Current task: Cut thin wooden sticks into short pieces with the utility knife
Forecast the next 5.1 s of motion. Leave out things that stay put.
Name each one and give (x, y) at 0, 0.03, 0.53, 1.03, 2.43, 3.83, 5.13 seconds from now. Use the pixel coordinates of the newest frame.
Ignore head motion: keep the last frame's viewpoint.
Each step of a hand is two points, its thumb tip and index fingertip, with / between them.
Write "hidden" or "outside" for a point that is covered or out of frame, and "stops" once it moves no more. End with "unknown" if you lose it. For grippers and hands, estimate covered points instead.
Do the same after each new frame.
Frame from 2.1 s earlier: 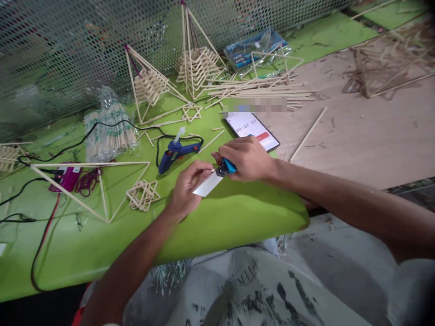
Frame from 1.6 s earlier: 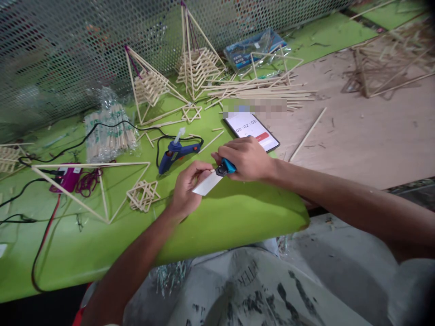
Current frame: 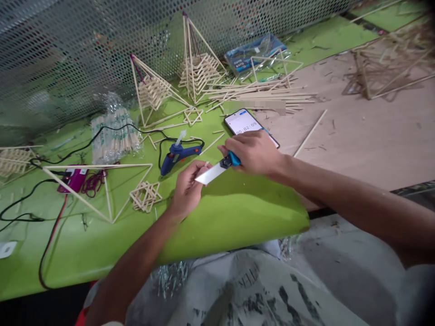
blue utility knife: (232, 158) (231, 160) (228, 163) (229, 164) (229, 161) (231, 167) (238, 164)
short thin wooden stick: (205, 168) (205, 168) hidden hidden hidden (212, 175) (211, 175)
left hand: (209, 171)/(213, 173) (209, 171)/(214, 174) (212, 176)/(215, 181) (214, 176)/(215, 175) (213, 174)/(218, 174) (215, 179)/(218, 176) (211, 176)/(216, 174)
right hand: (221, 151)/(229, 153) (220, 153)/(228, 155) (218, 153)/(227, 156) (218, 156)/(228, 159) (218, 154)/(226, 157) (220, 161)/(228, 163) (221, 154)/(236, 157)

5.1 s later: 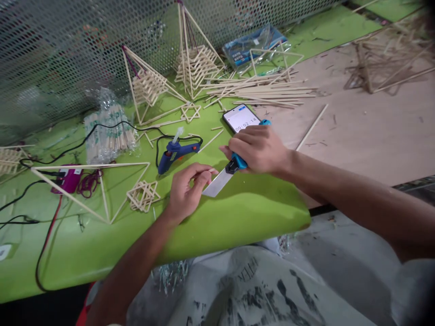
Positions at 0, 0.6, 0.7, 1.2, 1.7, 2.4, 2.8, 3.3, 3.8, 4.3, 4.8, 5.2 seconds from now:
blue utility knife: (237, 161) (234, 163) (234, 163) (231, 167) (231, 169) (239, 161) (235, 165) (232, 166) (230, 166) (231, 158) (235, 162) (232, 168)
right hand: (220, 152)/(235, 155) (219, 153)/(233, 157) (219, 153)/(233, 157) (219, 158)/(231, 160) (218, 163)/(227, 163) (223, 153)/(237, 155) (222, 157)/(234, 160) (220, 159)/(231, 162) (219, 159)/(228, 162) (222, 148)/(227, 150) (222, 152)/(235, 154) (219, 158)/(232, 160)

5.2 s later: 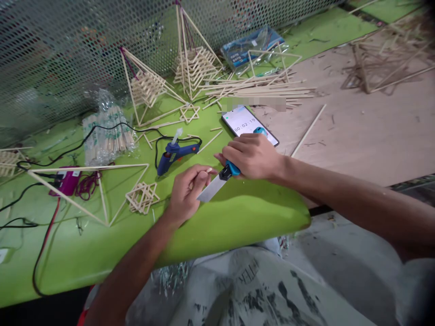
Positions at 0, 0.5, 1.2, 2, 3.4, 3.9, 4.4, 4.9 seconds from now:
blue utility knife: (231, 168) (230, 169) (229, 171) (230, 162) (232, 168) (238, 139) (234, 131) (234, 154)
short thin wooden stick: (206, 172) (210, 175) (210, 178) hidden (212, 176) (203, 163) (199, 159) (197, 163)
left hand: (208, 173)/(215, 173) (213, 176)/(216, 179) (213, 178)/(217, 182) (213, 178)/(216, 176) (215, 177)/(217, 179) (204, 167)/(212, 160) (201, 163)/(206, 156) (201, 165)/(206, 165)
right hand: (218, 159)/(231, 161) (218, 161)/(228, 163) (217, 163)/(226, 164) (220, 152)/(228, 154) (219, 160)/(230, 164) (229, 141)/(234, 141) (223, 153)/(224, 148) (219, 182)/(232, 165)

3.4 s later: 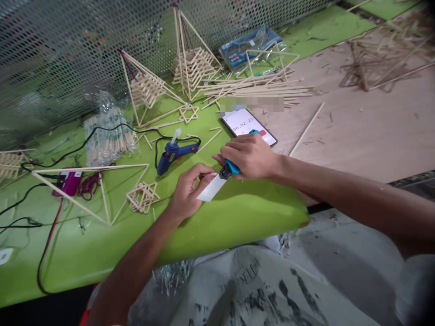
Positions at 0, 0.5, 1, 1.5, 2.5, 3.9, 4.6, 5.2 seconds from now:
blue utility knife: (230, 167) (236, 139) (231, 130) (232, 153) (227, 166) (238, 130) (230, 169) (229, 170)
short thin wooden stick: (211, 175) (202, 163) (198, 159) (196, 162) hidden (217, 201) hidden hidden
left hand: (214, 176)/(216, 178) (203, 166)/(211, 159) (200, 162)/(205, 156) (199, 164)/(205, 164) (203, 178)/(209, 176) (224, 201)/(230, 209) (205, 177)/(210, 182) (206, 177)/(212, 182)
right hand: (218, 160)/(228, 163) (227, 141)/(232, 140) (221, 152)/(221, 147) (217, 181)/(230, 163) (212, 184)/(229, 165) (222, 143)/(241, 139) (218, 188)/(230, 165) (217, 188)/(229, 166)

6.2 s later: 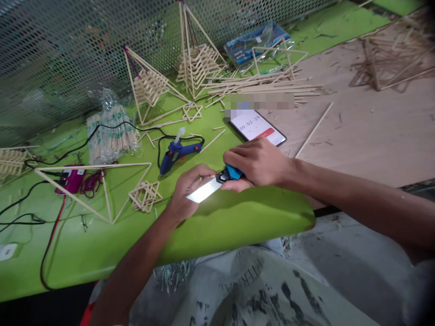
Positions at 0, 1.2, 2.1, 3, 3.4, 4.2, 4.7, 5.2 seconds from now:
blue utility knife: (234, 172) (241, 159) (235, 174) (238, 141) (220, 144) (224, 162) (227, 160) (232, 167)
short thin wooden stick: hidden hidden (212, 179) (207, 173) (206, 172) (197, 177) stops
left hand: (215, 180)/(217, 182) (211, 180)/(219, 183) (216, 183)/(216, 178) (214, 174)/(214, 170) (209, 174)/(210, 168) (218, 229)/(217, 220) (215, 220)/(219, 213) (201, 193)/(203, 191)
right hand: (221, 191)/(233, 168) (232, 180)/(241, 155) (226, 192)/(238, 167) (225, 157)/(230, 140) (223, 160)/(224, 156) (224, 171)/(215, 167) (229, 169)/(210, 157) (235, 173)/(215, 162)

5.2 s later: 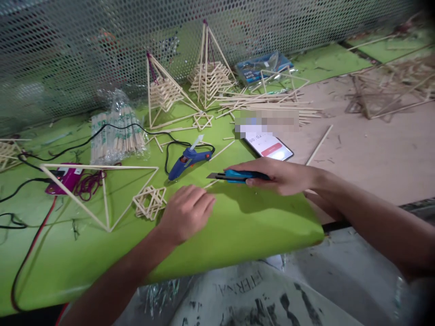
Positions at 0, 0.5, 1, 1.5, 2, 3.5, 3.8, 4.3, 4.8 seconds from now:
blue utility knife: (242, 177) (242, 171) (246, 173) (247, 176) (248, 175) (242, 166) (243, 160) stops
short thin wooden stick: (222, 150) (222, 150) (222, 150) (222, 150) (222, 151) (214, 186) (220, 187) (214, 183) (212, 186)
left hand: (212, 202)/(215, 199) (204, 193)/(205, 192) (203, 194)/(205, 194) (204, 196)/(206, 195) (204, 196)/(205, 195) (206, 202)/(196, 183) stops
right hand: (250, 183)/(229, 171) (242, 176)/(228, 165) (236, 181)/(231, 163) (232, 183)/(229, 167) (239, 144)/(233, 144) (234, 179)/(228, 181) (234, 176)/(227, 174) (233, 177)/(226, 176) (232, 180)/(226, 180)

